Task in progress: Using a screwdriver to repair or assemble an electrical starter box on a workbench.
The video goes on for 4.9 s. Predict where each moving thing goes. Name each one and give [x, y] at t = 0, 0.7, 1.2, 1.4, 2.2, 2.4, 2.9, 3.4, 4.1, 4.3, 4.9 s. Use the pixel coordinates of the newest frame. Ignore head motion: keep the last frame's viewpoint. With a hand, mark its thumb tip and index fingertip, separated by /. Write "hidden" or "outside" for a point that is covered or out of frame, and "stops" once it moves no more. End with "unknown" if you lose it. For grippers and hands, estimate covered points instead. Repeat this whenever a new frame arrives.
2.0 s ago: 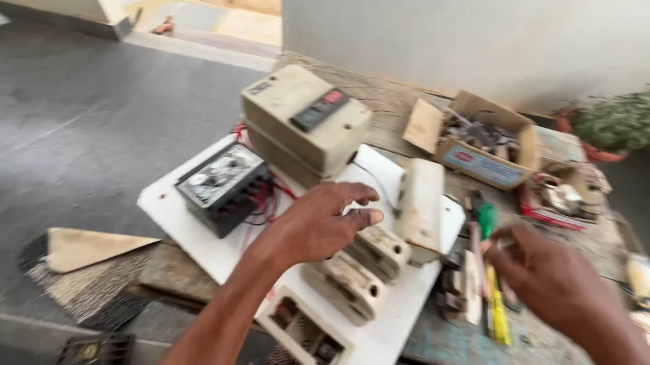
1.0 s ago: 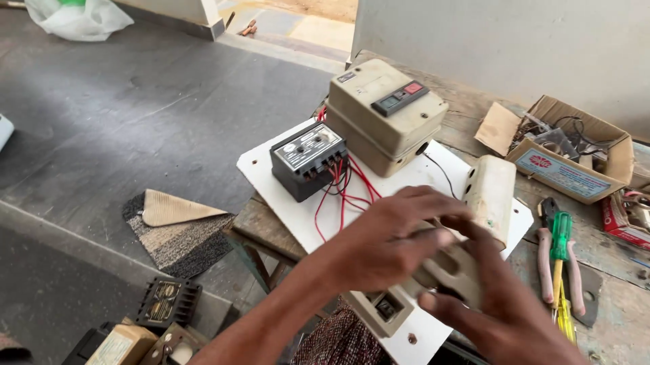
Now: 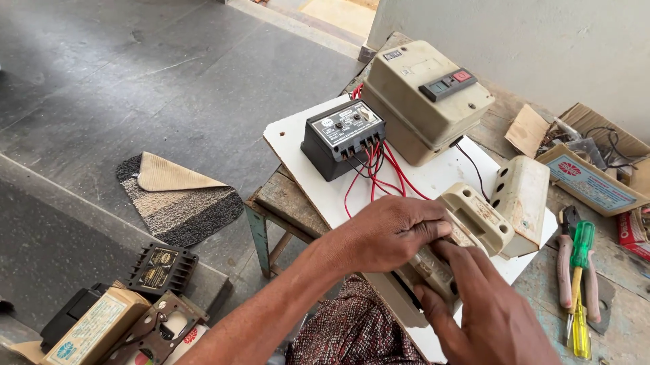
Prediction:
white panel board with starter, relay and fuses: [408, 188] [400, 186] [400, 165] [403, 173] [383, 198] [385, 195] [391, 199] [403, 203] [405, 210] [412, 206] [411, 209]
ceramic fuse carrier: [429, 272] [401, 270] [406, 258] [403, 250] [415, 284] hidden hidden hidden [410, 276] [415, 277] [404, 284]
left hand: [451, 231]/[447, 234] [416, 234]/[415, 243] [430, 227]/[429, 231] [422, 227]/[424, 227] [375, 248]/[402, 251] [376, 229]/[406, 240] [397, 243]/[405, 259] [408, 246]/[404, 261] [397, 227]/[397, 246] [398, 227]/[392, 249] [397, 230]/[405, 233]
right hand: [425, 291]/[443, 244] [380, 289]/[410, 256] [389, 277]/[411, 223] [396, 269]/[411, 218] [451, 210]/[438, 219] [406, 247]/[414, 209] [394, 246]/[400, 185] [434, 254]/[438, 204] [420, 215]/[406, 174] [366, 262]/[394, 175] [360, 235]/[365, 177]

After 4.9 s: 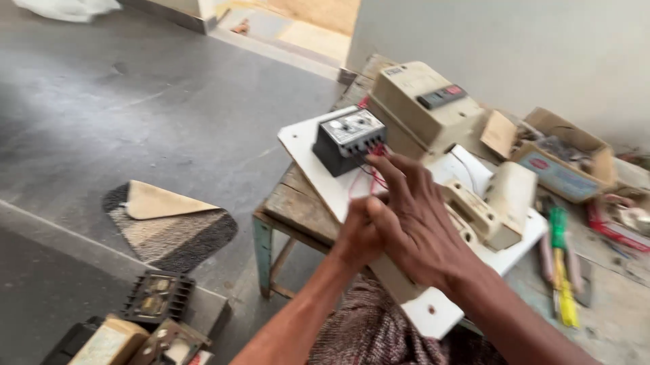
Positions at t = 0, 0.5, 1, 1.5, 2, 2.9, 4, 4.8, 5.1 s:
white panel board with starter, relay and fuses: [411, 193] [422, 195] [439, 198] [454, 185] [464, 182] [496, 208] [449, 172] [425, 149] [417, 141]
ceramic fuse carrier: [414, 261] [407, 266] hidden hidden hidden hidden [420, 211] [361, 143] [349, 138]
left hand: [402, 209]/[408, 215] [370, 195]/[400, 196] [383, 194]/[414, 211] [454, 225]/[440, 178] [455, 237]/[434, 184] [458, 273]/[453, 221] [425, 240]/[418, 197] [356, 158]/[358, 130] [346, 154]/[348, 123]
right hand: [375, 206]/[372, 161] [378, 220]/[379, 220] [395, 222]/[386, 220] [449, 181]/[440, 169] [472, 174]/[465, 165] [500, 227]/[492, 197] [512, 180]/[524, 174] [487, 168]/[515, 163] [471, 179]/[500, 174]

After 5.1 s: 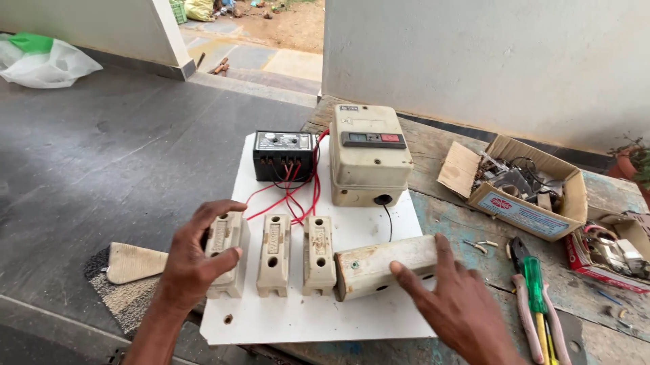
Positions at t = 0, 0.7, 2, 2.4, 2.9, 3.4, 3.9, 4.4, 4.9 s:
white panel board with starter, relay and fuses: [325, 225] [338, 219] [329, 203] [349, 150] [356, 143] [362, 144] stops
ceramic fuse carrier: [224, 248] [225, 224] [230, 223] [276, 129] [285, 124] stops
left hand: [237, 256]/[242, 213] [293, 257]/[257, 212] [246, 220]/[231, 186] [285, 131]/[287, 112] [289, 120]/[290, 105] [415, 204]/[432, 169] outside/[635, 355] outside outside
right hand: [396, 265]/[443, 240] [341, 157]/[388, 120] [342, 166]/[370, 124] [370, 109]/[399, 85] [373, 103]/[405, 82] [423, 181]/[417, 158] outside/[635, 341] outside outside

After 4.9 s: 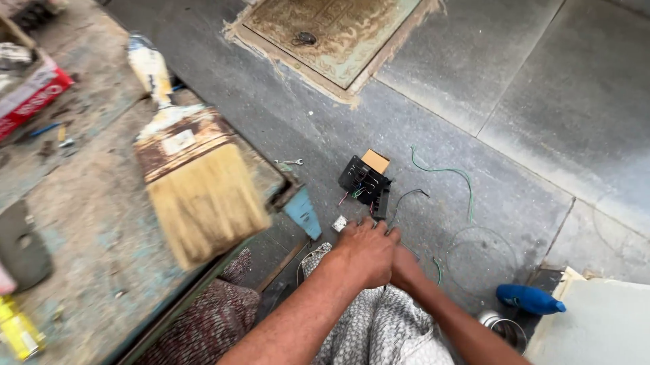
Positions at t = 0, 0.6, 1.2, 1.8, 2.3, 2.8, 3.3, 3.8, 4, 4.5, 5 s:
dark blue starter box: [378, 228] [406, 252] [403, 228] [427, 207] [485, 212] outside outside outside outside outside outside
left hand: [378, 261]/[389, 231] [389, 258]/[411, 235] [393, 228]/[421, 194] [392, 227]/[429, 181] [406, 262]/[518, 124] unknown
right hand: [375, 258]/[373, 247] [377, 263]/[387, 245] [385, 249]/[399, 216] [402, 248]/[416, 194] [463, 275]/[480, 154] [37, 234]/outside outside outside/[4, 126] outside/[29, 140] [7, 228]/[35, 178] outside/[22, 171]

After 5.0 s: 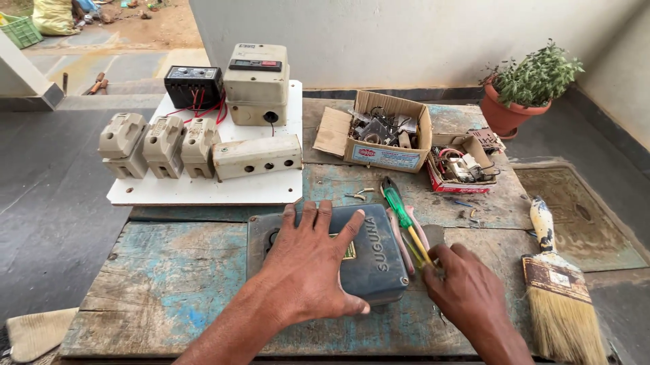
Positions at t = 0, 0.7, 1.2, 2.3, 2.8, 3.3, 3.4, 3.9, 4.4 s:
green-handled screwdriver: [407, 225] [473, 179] [535, 250] [570, 327] [610, 363] outside outside outside hidden
left hand: [362, 315]/[355, 214] [433, 257]/[424, 204] [413, 263]/[425, 259] [426, 281]/[424, 287] [424, 287]/[427, 284] [435, 290]/[440, 288] [438, 287]/[439, 290] [437, 269]/[437, 276] [446, 278]/[433, 282]
right hand: [427, 265]/[436, 261] [442, 203]/[445, 185] [494, 172]/[468, 162] [540, 171]/[467, 184] [534, 168]/[490, 239] [536, 155]/[503, 257] [557, 160]/[470, 215] [531, 166]/[473, 202] [565, 156]/[518, 249]

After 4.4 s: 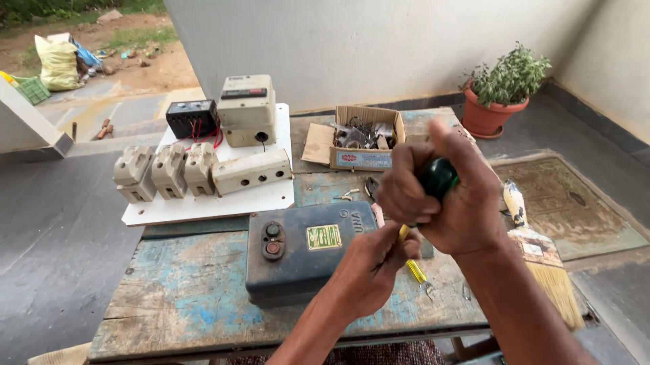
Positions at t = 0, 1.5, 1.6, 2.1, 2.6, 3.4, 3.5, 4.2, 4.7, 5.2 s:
green-handled screwdriver: [418, 208] [415, 214] [407, 218] [410, 222] [422, 207] [423, 200] [412, 213] stops
left hand: [412, 245]/[404, 251] [406, 247]/[410, 255] [408, 246]/[409, 255] [413, 247]/[411, 256] [411, 246]/[411, 256] [410, 235]/[416, 235] [410, 233]/[413, 236] [405, 230]/[415, 232] [413, 237]/[411, 233] [401, 234]/[415, 227]
right hand: [446, 122]/[429, 194] [464, 122]/[426, 205] [451, 119]/[405, 179] [448, 121]/[422, 169] [476, 111]/[416, 180] [475, 109]/[410, 157] [467, 126]/[419, 161] [445, 112]/[396, 165] [447, 116]/[416, 164] [459, 103]/[392, 160]

